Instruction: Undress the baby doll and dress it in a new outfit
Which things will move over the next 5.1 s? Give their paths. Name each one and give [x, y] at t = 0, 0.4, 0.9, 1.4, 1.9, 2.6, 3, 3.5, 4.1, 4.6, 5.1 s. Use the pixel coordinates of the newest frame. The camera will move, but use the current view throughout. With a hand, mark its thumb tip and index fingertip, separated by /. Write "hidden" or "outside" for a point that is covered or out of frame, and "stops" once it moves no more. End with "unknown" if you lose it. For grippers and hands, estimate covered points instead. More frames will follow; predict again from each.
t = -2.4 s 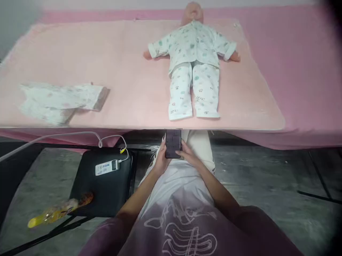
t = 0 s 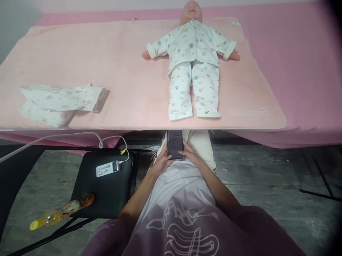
left hand: [173, 155]/[169, 138] [172, 152]/[169, 137] [174, 152]/[169, 137] [169, 145]/[168, 137] stops
right hand: [177, 151]/[173, 136] [178, 150]/[174, 136] [176, 153]/[173, 136] [176, 150]/[173, 135] [175, 154]/[173, 137] [176, 153]/[173, 136] [176, 153]/[173, 136] [176, 154]/[173, 136] [178, 143]/[174, 137] [178, 147]/[173, 137] [183, 137]/[176, 140]

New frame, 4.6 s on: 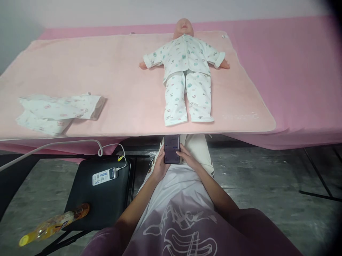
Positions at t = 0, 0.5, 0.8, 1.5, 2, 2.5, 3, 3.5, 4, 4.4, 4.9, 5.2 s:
right hand: [175, 152]/[171, 142] [180, 141]/[173, 145] [179, 138]/[175, 136] [182, 140]/[178, 138] [180, 143]/[179, 138] [183, 144]/[182, 142] [200, 147]/[198, 152] [192, 56]/[196, 58] [193, 79]/[198, 70] [203, 82]/[206, 80] [188, 55]/[193, 57] [184, 60]/[191, 56]

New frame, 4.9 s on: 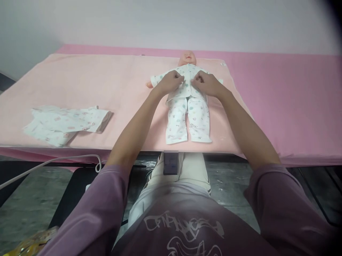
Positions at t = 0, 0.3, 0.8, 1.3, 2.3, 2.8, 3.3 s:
left hand: [181, 79]/[179, 82] [188, 81]/[182, 84] [194, 81]/[187, 81] [191, 81]/[186, 84] [188, 71]/[182, 73] [189, 72]/[181, 73] [189, 70]/[185, 72]

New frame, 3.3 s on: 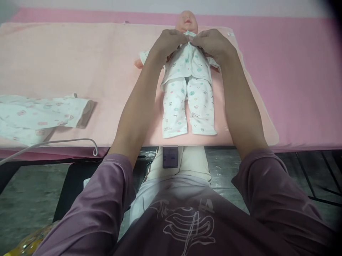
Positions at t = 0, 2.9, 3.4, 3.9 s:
left hand: [188, 40]/[183, 44] [185, 33]/[181, 37] [185, 33]/[184, 37] [184, 49]/[183, 40]

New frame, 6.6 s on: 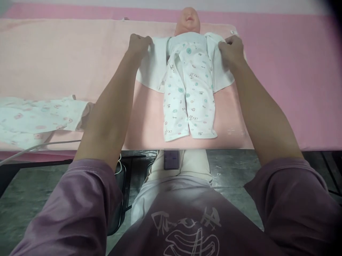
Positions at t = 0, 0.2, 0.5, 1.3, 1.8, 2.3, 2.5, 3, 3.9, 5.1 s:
white baby pants with teal print: [189, 91] [189, 91] [189, 91] [189, 91] [189, 91] [189, 91] [189, 91] [189, 91] [189, 91] [189, 112]
right hand: [226, 39]/[225, 46] [227, 44]/[231, 37] [223, 44]/[221, 35] [175, 163]/[181, 155] [177, 156]/[178, 157] [177, 161]/[176, 160] [176, 162]/[176, 161] [176, 160]/[176, 162] [225, 145]/[220, 151] [199, 109]/[205, 87]

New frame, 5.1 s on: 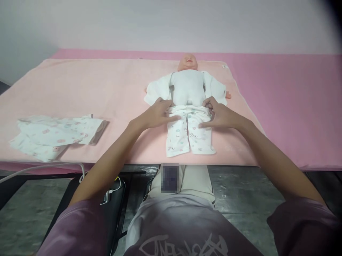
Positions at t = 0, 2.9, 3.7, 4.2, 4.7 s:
white baby pants with teal print: [189, 129] hidden [274, 101] hidden hidden

